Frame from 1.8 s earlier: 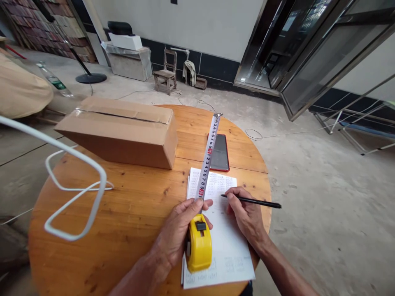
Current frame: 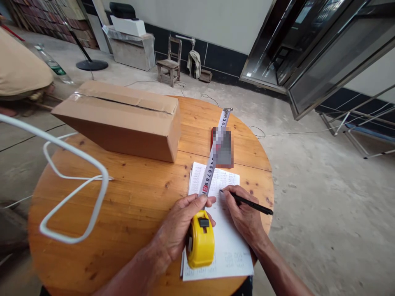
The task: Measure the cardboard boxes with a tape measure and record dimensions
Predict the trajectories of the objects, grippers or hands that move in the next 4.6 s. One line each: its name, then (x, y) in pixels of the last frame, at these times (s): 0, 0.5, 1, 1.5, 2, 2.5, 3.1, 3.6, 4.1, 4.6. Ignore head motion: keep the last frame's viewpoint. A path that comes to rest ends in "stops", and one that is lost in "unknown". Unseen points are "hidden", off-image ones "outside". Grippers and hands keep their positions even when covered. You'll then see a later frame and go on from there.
black pen: (247, 202) (247, 202) (252, 202) (250, 202) (251, 201) (256, 202) (253, 199) stops

